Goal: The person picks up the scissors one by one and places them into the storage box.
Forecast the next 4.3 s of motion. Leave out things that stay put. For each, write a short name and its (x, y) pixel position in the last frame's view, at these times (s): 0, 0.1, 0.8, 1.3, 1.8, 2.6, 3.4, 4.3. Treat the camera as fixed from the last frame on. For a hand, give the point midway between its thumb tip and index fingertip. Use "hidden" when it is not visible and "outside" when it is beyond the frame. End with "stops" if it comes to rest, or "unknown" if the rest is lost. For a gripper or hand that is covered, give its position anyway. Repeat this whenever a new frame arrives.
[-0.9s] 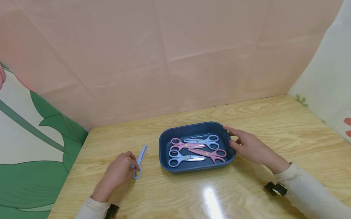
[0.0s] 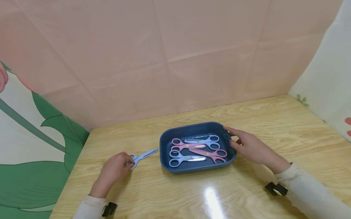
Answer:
left hand: (139, 166) (139, 165) (138, 161) (138, 162) (135, 157) (138, 153) stops

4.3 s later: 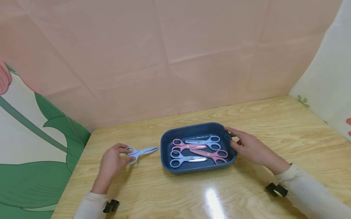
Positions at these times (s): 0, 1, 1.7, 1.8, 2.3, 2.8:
light blue scissors: (141, 153) (140, 144) (156, 142) (159, 143) (168, 143) (172, 144)
left hand: (139, 155) (137, 149) (152, 146) (155, 146) (165, 145) (169, 146)

